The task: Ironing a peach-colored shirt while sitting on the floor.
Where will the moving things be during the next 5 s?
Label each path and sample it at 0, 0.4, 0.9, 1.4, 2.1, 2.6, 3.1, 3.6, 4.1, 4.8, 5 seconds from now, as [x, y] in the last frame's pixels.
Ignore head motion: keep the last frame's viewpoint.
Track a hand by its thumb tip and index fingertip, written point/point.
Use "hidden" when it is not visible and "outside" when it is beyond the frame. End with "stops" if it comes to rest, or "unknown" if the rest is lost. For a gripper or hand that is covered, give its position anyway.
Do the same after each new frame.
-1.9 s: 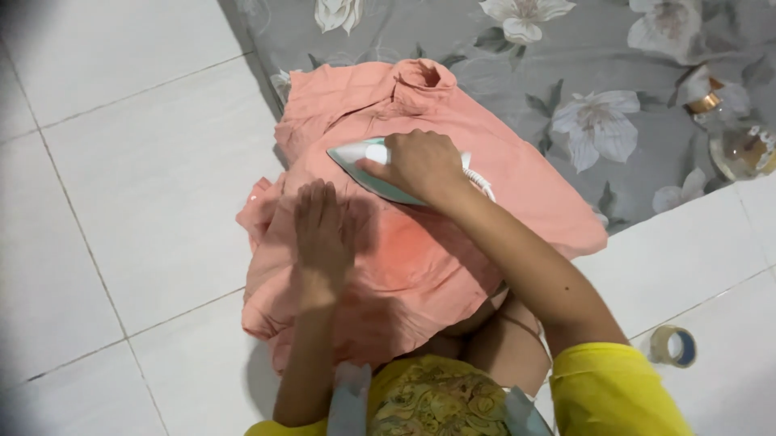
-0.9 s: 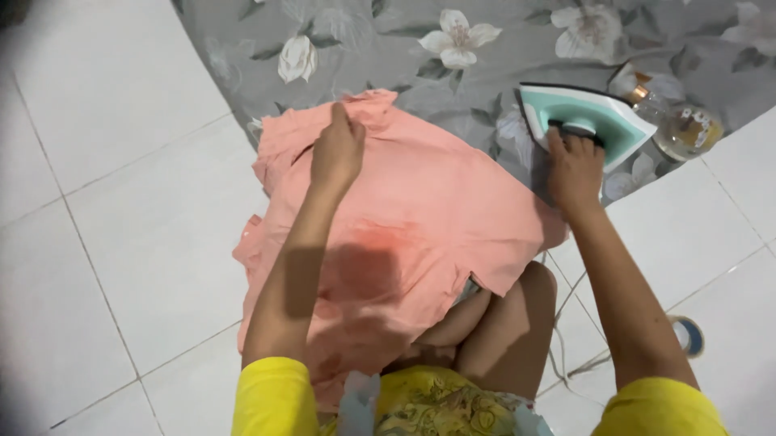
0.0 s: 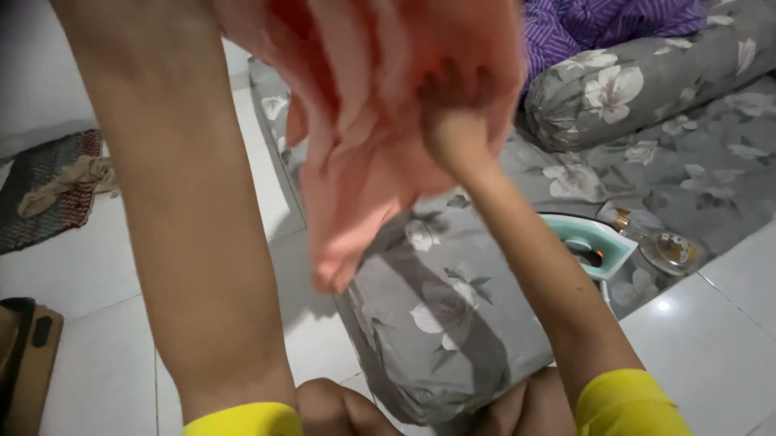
peach-colored shirt: [382, 103] [384, 140] [410, 138] [381, 142] [378, 148] [378, 148] [374, 147] [378, 129] [334, 162] [403, 244] [395, 223]
mint-green and white iron: [582, 245] [582, 245] [582, 245] [582, 245] [579, 158] [512, 243] [590, 132] [594, 124] stops
left hand: [278, 79]/[289, 60] [288, 195]/[293, 172] [298, 237]/[301, 214] [291, 250]/[298, 233] [376, 244]/[382, 236] [375, 239]/[382, 233] [368, 242]/[368, 233] [305, 245]/[297, 222] [162, 270]/[157, 261] [271, 90]/[276, 79] [298, 92]/[302, 88]
right hand: [409, 138]/[403, 118] [483, 159]/[457, 148] [570, 230]/[596, 214] [552, 218]/[550, 220] [554, 183]/[563, 159] [506, 234]/[532, 215] [554, 160]/[572, 149] [516, 244]/[514, 216] [568, 230]/[565, 226] [600, 195]/[596, 194] [586, 191]/[585, 190]

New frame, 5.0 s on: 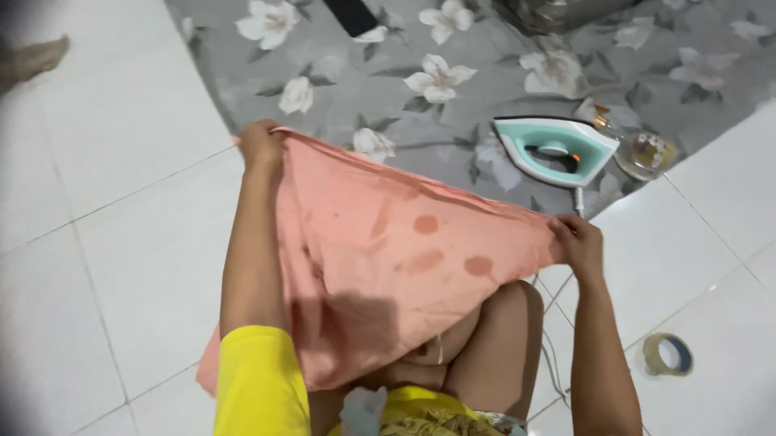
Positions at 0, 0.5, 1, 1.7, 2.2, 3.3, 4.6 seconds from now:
peach-colored shirt: [370, 254] [367, 250] [364, 258] [357, 260] [365, 261] [365, 264] [349, 266]
mint-green and white iron: [554, 149] [551, 150] [543, 229] [469, 205] [468, 205] [452, 199] [432, 200]
left hand: [277, 133]/[281, 130] [306, 145]/[299, 114] [421, 195]/[432, 185] [365, 172]/[369, 161] [291, 134]/[292, 137] [286, 138]/[286, 138] [334, 133]/[330, 133]
right hand: [551, 222]/[551, 221] [534, 180]/[537, 155] [519, 208]/[555, 198] [441, 193]/[472, 182] [441, 193]/[472, 183] [424, 183]/[457, 174] [392, 181]/[425, 172]

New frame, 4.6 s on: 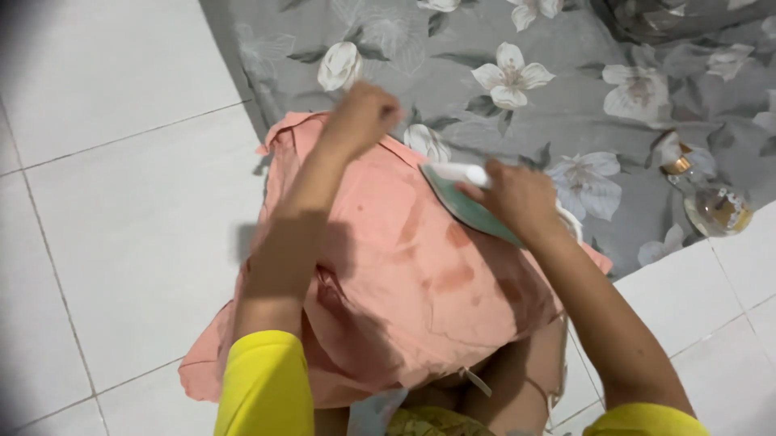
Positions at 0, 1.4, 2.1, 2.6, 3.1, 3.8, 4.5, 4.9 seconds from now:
peach-colored shirt: [388, 266] [380, 247] [389, 263] [389, 263] [389, 263] [365, 251] [375, 260] [375, 260]
mint-green and white iron: [485, 202] [379, 127] [407, 141] [571, 241] [500, 198] [354, 119] [502, 240] [434, 236]
left hand: [396, 111]/[389, 110] [306, 68]/[303, 70] [342, 113]/[338, 95] [405, 173]/[388, 135] [352, 145]/[347, 115] [273, 72]/[268, 74] [337, 208]/[342, 184] [364, 272]/[339, 267]
right hand: [458, 185]/[496, 180] [352, 113]/[389, 101] [377, 127]/[408, 114] [551, 224]/[587, 221] [478, 184]/[515, 176] [320, 102]/[358, 91] [480, 221]/[513, 209] [410, 226]/[441, 211]

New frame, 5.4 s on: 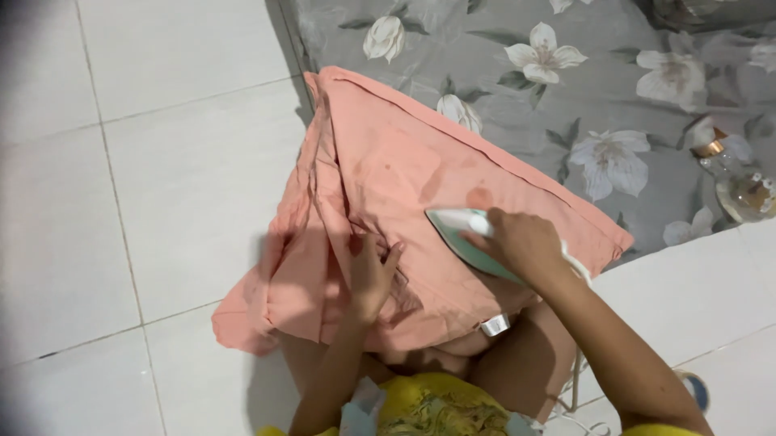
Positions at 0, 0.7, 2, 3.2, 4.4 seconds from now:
mint-green and white iron: [487, 243] [413, 168] [456, 205] [558, 233] [574, 237]
left hand: [401, 246]/[383, 245] [401, 247]/[381, 245] [348, 136]/[331, 124] [417, 188]/[403, 158] [470, 249]/[466, 215]
right hand: [462, 234]/[490, 221] [385, 156]/[417, 148] [427, 190]/[461, 182] [541, 213]/[576, 217] [557, 217]/[592, 218]

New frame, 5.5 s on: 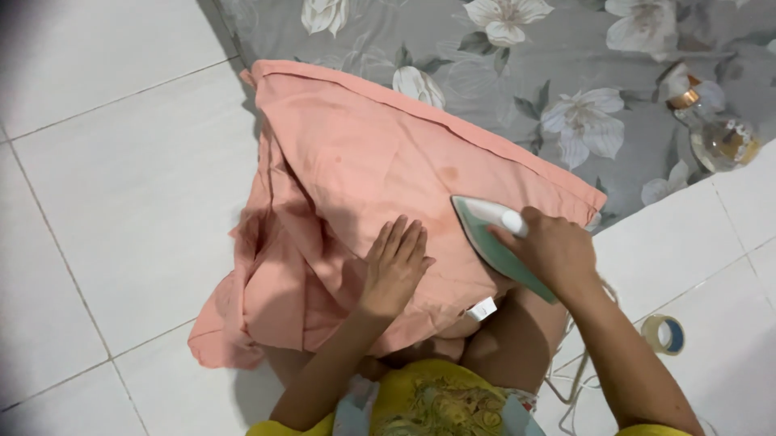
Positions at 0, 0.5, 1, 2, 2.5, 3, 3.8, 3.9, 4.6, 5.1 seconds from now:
mint-green and white iron: [509, 242] [439, 165] [547, 231] [509, 217] [512, 219] [345, 149] [561, 217] [539, 211] [363, 157] [553, 227]
left hand: [433, 259]/[423, 230] [432, 262]/[423, 234] [431, 264]/[424, 236] [459, 244]/[438, 199] [428, 239]/[400, 202] [355, 235]/[327, 210] [422, 226]/[386, 190] [421, 225]/[385, 190] [374, 212]/[327, 183] [400, 198]/[373, 160]
right hand: [489, 230]/[525, 228] [416, 149]/[452, 144] [531, 215]/[570, 220] [483, 211]/[515, 208] [488, 213]/[515, 201] [298, 155]/[322, 139] [543, 205]/[573, 197] [521, 200]/[551, 188] [335, 157]/[361, 137] [535, 213]/[569, 211]

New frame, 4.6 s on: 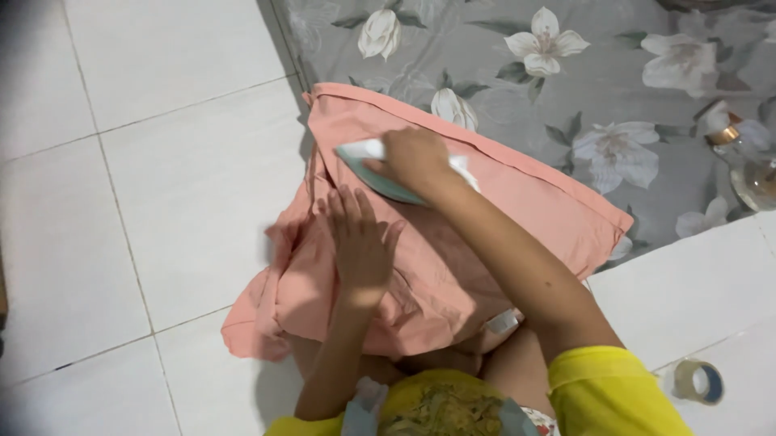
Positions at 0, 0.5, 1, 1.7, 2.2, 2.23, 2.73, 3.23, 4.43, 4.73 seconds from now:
peach-colored shirt: [418, 230] [418, 230] [418, 230] [402, 224] [406, 220] [406, 221] [407, 226] [431, 140] [410, 163] [410, 163]
mint-green and white iron: [394, 170] [577, 254] [427, 186] [584, 229] [662, 149] [660, 150] [660, 160] [660, 160] [653, 153] [630, 173]
left hand: [400, 223]/[358, 192] [426, 212]/[403, 173] [364, 178]/[339, 149] [373, 102]/[375, 95] [404, 106]/[407, 54] [391, 104]/[387, 52] [284, 145]/[278, 131] outside [431, 185]/[432, 163] [408, 138]/[385, 111]
right hand: [367, 168]/[393, 152] [559, 238]/[595, 240] [399, 177]/[428, 168] [573, 212]/[580, 207] [622, 173]/[626, 151] [619, 174]/[624, 153] [562, 215]/[567, 207] [622, 216]/[613, 222] [615, 195]/[627, 176] [621, 185]/[631, 173]

